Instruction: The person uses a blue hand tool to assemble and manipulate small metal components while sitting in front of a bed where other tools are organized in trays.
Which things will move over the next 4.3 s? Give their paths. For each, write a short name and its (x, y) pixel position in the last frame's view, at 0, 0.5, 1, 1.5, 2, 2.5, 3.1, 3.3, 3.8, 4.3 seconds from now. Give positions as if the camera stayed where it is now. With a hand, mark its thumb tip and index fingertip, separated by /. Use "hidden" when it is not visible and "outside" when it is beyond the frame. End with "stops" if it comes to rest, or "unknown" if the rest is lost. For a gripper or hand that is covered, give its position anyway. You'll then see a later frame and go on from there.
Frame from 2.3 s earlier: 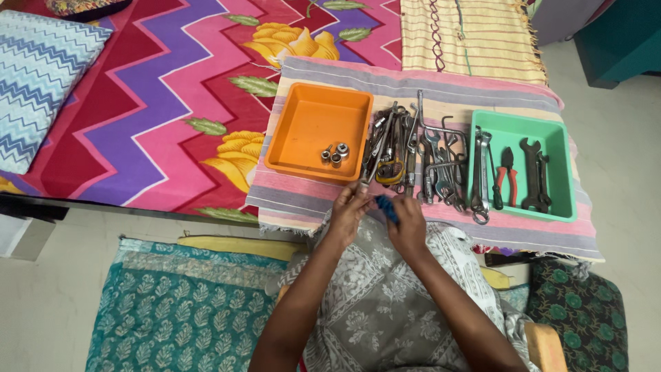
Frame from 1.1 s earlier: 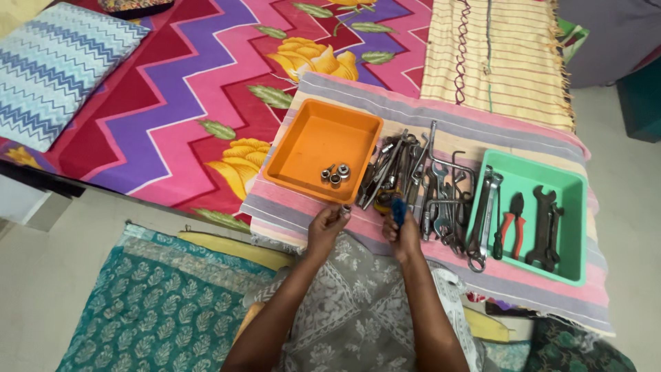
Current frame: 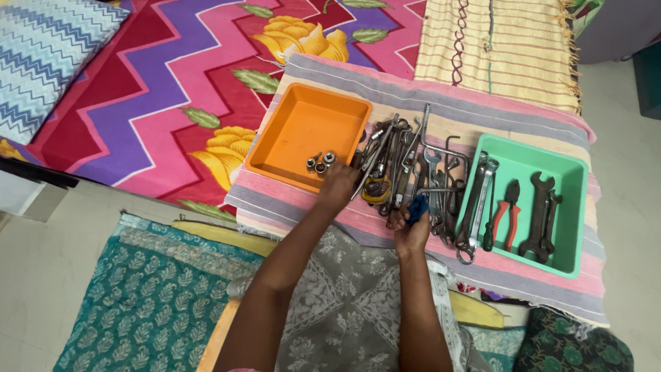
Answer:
blue cloth: (417, 209) (417, 212) (402, 212) (375, 219) (359, 234) (360, 240) (376, 240) (376, 240) (368, 229) (372, 242)
small steel socket: hidden hidden (355, 202) (356, 218) (352, 219) (357, 225) (366, 228) (365, 223) (363, 227) (361, 231)
left hand: (349, 181)/(355, 175) (351, 193)/(352, 180) (359, 209)/(356, 192) (348, 222)/(352, 213) (349, 221)/(354, 212) (350, 226)/(357, 220) (360, 231)/(363, 220) (357, 226)/(365, 212) (362, 229)/(364, 216) (362, 236)/(358, 231)
right hand: (425, 201)/(411, 207) (425, 204)/(412, 208) (412, 207)/(398, 208) (390, 222)/(383, 208) (360, 220)/(358, 214) (365, 226)/(362, 223) (379, 231)/(377, 226) (373, 236)/(379, 226) (371, 234)/(369, 220) (377, 232)/(375, 228)

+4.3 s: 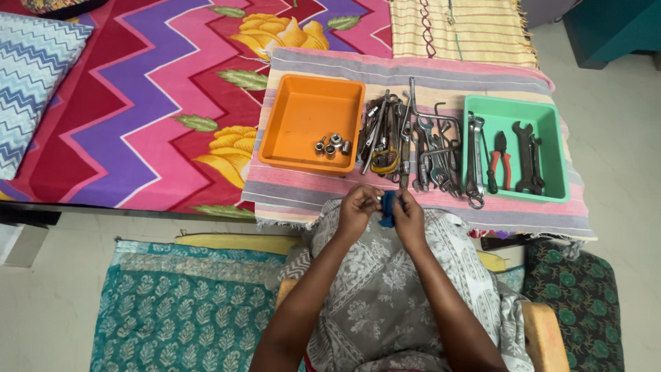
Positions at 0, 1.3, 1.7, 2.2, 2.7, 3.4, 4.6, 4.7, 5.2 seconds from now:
blue cloth: (388, 208) (392, 210) (398, 206) (394, 209) (396, 211) (402, 216) (401, 213) (397, 217) (392, 224)
left hand: (380, 203)/(377, 199) (382, 201)/(383, 189) (377, 199)/(374, 186) (379, 199)/(376, 189) (376, 197)/(374, 187) (379, 201)/(379, 190) (374, 195)/(374, 176) (372, 195)/(373, 180) (370, 196)/(374, 186)
right hand: (392, 198)/(389, 195) (396, 201)/(398, 197) (404, 199)/(410, 189) (387, 199)/(394, 195) (395, 197)/(394, 193) (397, 200)/(400, 196) (395, 203)/(402, 197) (391, 206)/(399, 200) (387, 211)/(394, 210)

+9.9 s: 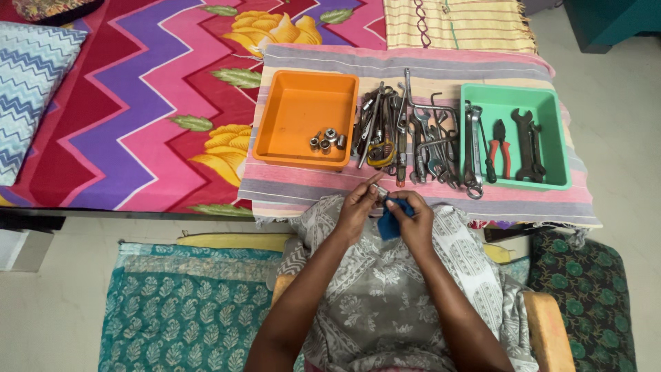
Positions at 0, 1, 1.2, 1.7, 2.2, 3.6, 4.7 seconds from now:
blue cloth: (393, 218) (389, 220) (386, 219) (398, 208) (392, 210) (400, 206) (375, 173)
left hand: (375, 189)/(381, 175) (374, 190)/(379, 180) (372, 188)/(381, 182) (374, 188)/(379, 178) (373, 183)/(379, 178) (375, 190)/(373, 182) (371, 190)/(366, 185)
right hand: (388, 202)/(393, 196) (386, 205)/(396, 204) (386, 201)/(395, 201) (385, 204)/(393, 200) (382, 205)/(390, 200) (393, 198)/(398, 191) (386, 187)/(382, 170)

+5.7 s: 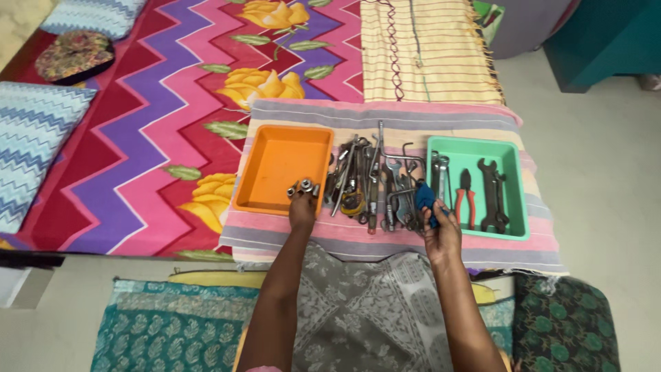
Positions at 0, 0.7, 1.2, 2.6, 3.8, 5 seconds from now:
blue cloth: (426, 202) (432, 187) (432, 195) hidden hidden (385, 216)
long silver offset ring wrench: (374, 160) (374, 160) (378, 161) (422, 200) (398, 206) (389, 197)
left hand: (310, 201)/(311, 198) (351, 188)/(357, 176) (377, 191)/(380, 186) (380, 206)/(384, 219) (360, 201)/(364, 215) (396, 195)/(368, 199)
right hand: (437, 205)/(438, 201) (446, 192)/(444, 190) (443, 200)/(441, 197) (395, 205)/(389, 196) (376, 206)/(367, 193) (400, 208)/(393, 190)

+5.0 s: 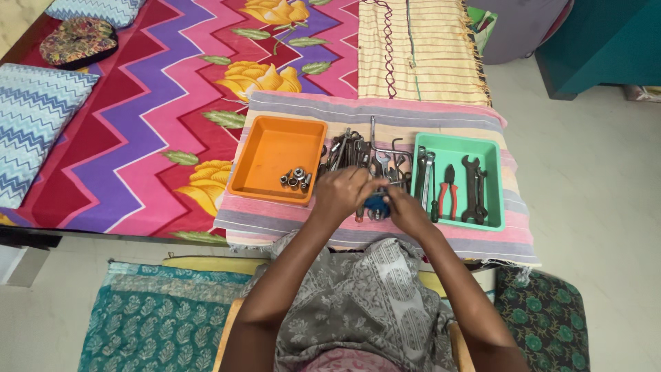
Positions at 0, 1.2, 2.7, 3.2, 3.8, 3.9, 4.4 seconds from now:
blue cloth: (376, 205) (396, 185) (383, 194) (388, 198) (381, 218) (377, 215) (404, 185)
long silver offset ring wrench: (380, 185) (359, 188) (347, 179) (354, 194) (374, 165) (375, 164) (367, 176)
left hand: (385, 181)/(360, 185) (355, 177)/(325, 195) (364, 193)/(364, 190) (373, 197)/(377, 184) (369, 177)/(375, 173) (377, 170)/(382, 157) (367, 182)/(373, 170)
right hand: (390, 198)/(384, 181) (401, 184)/(402, 169) (391, 199)/(391, 195) (393, 184)/(387, 193) (382, 207)/(384, 214) (379, 203)/(379, 211) (411, 182)/(404, 179)

